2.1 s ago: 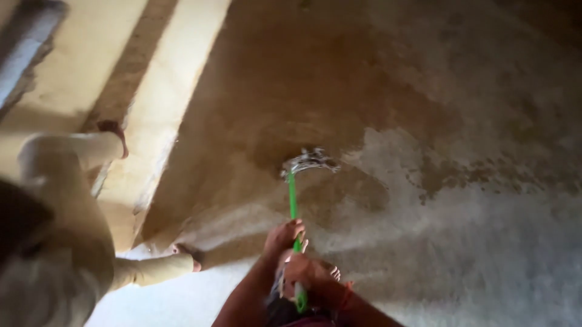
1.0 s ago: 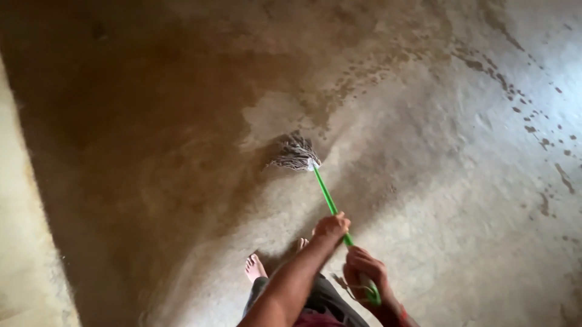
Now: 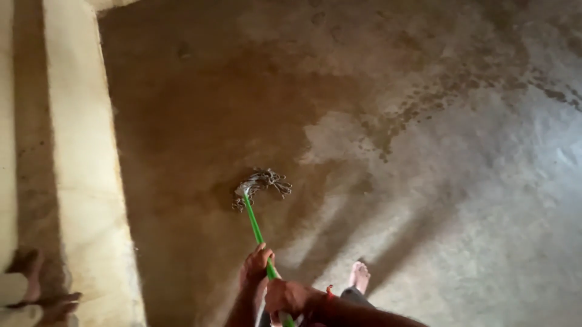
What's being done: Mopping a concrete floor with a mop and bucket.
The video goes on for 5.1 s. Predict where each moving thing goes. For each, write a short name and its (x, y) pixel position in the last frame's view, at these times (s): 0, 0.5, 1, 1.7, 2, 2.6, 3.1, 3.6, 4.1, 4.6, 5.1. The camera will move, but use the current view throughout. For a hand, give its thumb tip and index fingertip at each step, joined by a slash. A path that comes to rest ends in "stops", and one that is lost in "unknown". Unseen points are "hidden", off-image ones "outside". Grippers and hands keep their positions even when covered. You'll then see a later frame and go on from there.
green-handled string mop: (256, 229) (238, 191) (276, 189) (141, 182) (112, 195) (190, 223) (163, 211) (119, 196) (167, 192) (233, 228) (226, 174)
left hand: (272, 255)/(270, 253) (258, 221)/(258, 222) (287, 228)/(286, 226) (150, 213)/(144, 212) (135, 221)/(135, 221) (200, 255)/(199, 250) (174, 239)/(175, 233) (131, 224)/(129, 222) (189, 224)/(188, 218) (223, 251)/(225, 248) (218, 202)/(218, 197)
right hand: (276, 320)/(277, 316) (223, 272)/(234, 266) (221, 249)/(225, 244) (85, 259)/(90, 255) (70, 268)/(74, 264) (93, 290)/(99, 288) (64, 268)/(64, 261) (72, 261)/(77, 262) (83, 263)/(92, 261) (142, 259)/(141, 253) (154, 227)/(159, 220)

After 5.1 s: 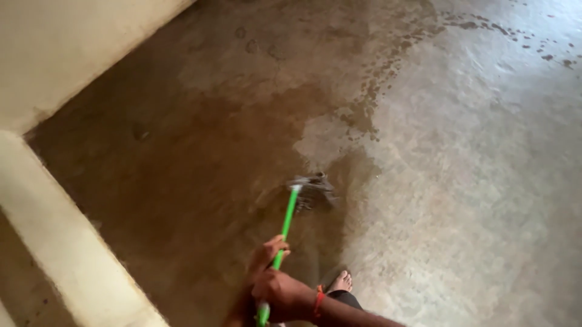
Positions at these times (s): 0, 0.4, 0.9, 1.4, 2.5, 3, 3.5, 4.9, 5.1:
green-handled string mop: (287, 223) (286, 222) (342, 171) (359, 143) (378, 86) (409, 82) (360, 129) (433, 92) (432, 97)
left hand: (286, 253)/(284, 249) (301, 243)/(295, 245) (351, 198)/(347, 198) (369, 173)/(364, 175) (387, 111)/(382, 115) (423, 115)/(417, 117) (374, 155)/(369, 158) (461, 104)/(455, 107) (459, 111)/(454, 114)
right hand: (266, 312)/(268, 302) (315, 300)/(315, 296) (371, 231)/(375, 225) (378, 188)/(386, 182) (443, 91)/(443, 88) (452, 103)/(462, 98) (421, 167)/(418, 161) unknown

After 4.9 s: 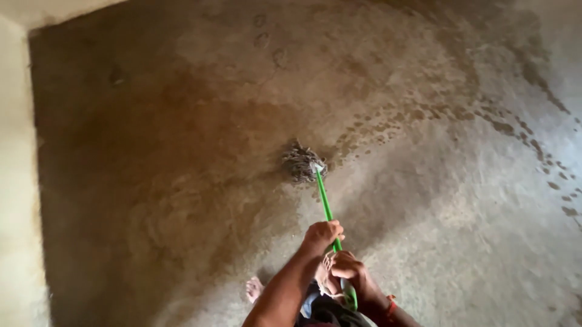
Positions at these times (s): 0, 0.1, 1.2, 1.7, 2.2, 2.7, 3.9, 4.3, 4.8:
green-handled string mop: (326, 205) (320, 211) (217, 276) (330, 233) (357, 216) (295, 240) (407, 212) (371, 231) (364, 239)
left hand: (343, 236)/(336, 235) (334, 243)/(329, 242) (253, 285)/(249, 288) (351, 253)/(347, 253) (372, 235)/(364, 236) (311, 243)/(321, 244) (416, 235)/(410, 229) (372, 252)/(366, 245) (333, 243)/(324, 231)

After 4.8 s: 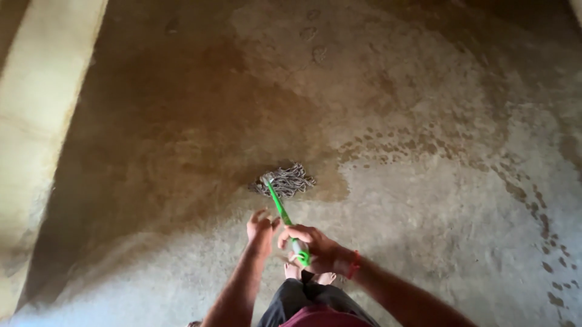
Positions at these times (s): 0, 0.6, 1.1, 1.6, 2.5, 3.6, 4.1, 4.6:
green-handled string mop: (280, 209) (310, 192) (428, 183) (415, 178) (379, 185) (475, 166) (384, 174) (439, 130)
left hand: (277, 220)/(274, 208) (320, 216)/(321, 212) (426, 216)/(423, 219) (407, 204)/(407, 207) (381, 201)/(377, 202) (455, 192)/(455, 193) (377, 191)/(380, 195) (433, 158)/(433, 162)
right hand: (288, 256)/(283, 246) (326, 245)/(333, 236) (455, 230)/(465, 231) (452, 227)/(460, 223) (447, 225)/(452, 219) (503, 214)/(504, 212) (440, 206)/(446, 206) (488, 150)/(488, 150)

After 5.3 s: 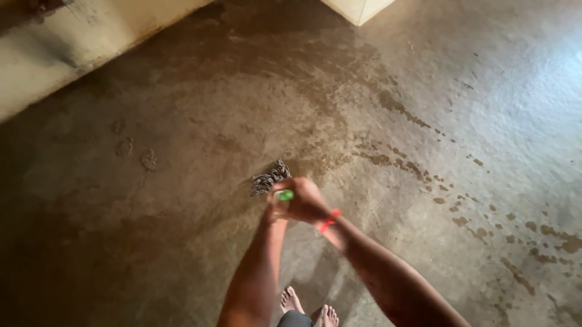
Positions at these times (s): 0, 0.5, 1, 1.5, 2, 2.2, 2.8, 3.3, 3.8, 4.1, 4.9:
green-handled string mop: (281, 186) (272, 189) (297, 179) (383, 158) (344, 142) (302, 164) (366, 175) (411, 164) (340, 154) (363, 154) (542, 211)
left hand: (293, 181)/(300, 178) (285, 187)/(283, 183) (336, 171)/(329, 165) (409, 162)/(401, 160) (356, 159)/(349, 154) (308, 176)/(303, 169) (383, 180)/(384, 177) (425, 183)/(427, 186) (367, 173)/(368, 178) (384, 173)/(380, 177) (517, 246)/(520, 245)
right hand: (276, 201)/(273, 197) (263, 176)/(268, 176) (312, 178)/(311, 177) (415, 151)/(420, 153) (342, 153)/(347, 149) (301, 169)/(306, 164) (409, 160)/(406, 157) (439, 176)/(436, 179) (347, 167)/(349, 165) (384, 163)/(382, 161) (565, 229)/(570, 229)

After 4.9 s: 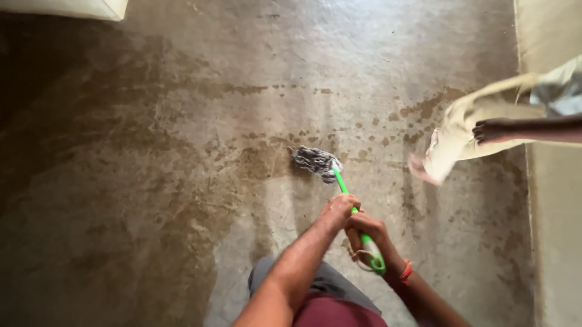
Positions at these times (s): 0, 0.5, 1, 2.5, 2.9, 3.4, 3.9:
green-handled string mop: (343, 187) (248, 168) (191, 176) (179, 184) (204, 174) (319, 155) (319, 120)
left hand: (354, 213)/(356, 209) (260, 184)/(259, 184) (218, 187)/(212, 182) (203, 199)/(196, 198) (229, 186)/(226, 184) (328, 181)/(330, 180) (325, 156)/(327, 154)
right hand: (345, 237)/(350, 231) (231, 221)/(230, 215) (167, 219)/(163, 210) (176, 236)/(174, 231) (212, 221)/(204, 211) (322, 196)/(315, 186) (312, 140)/(310, 137)

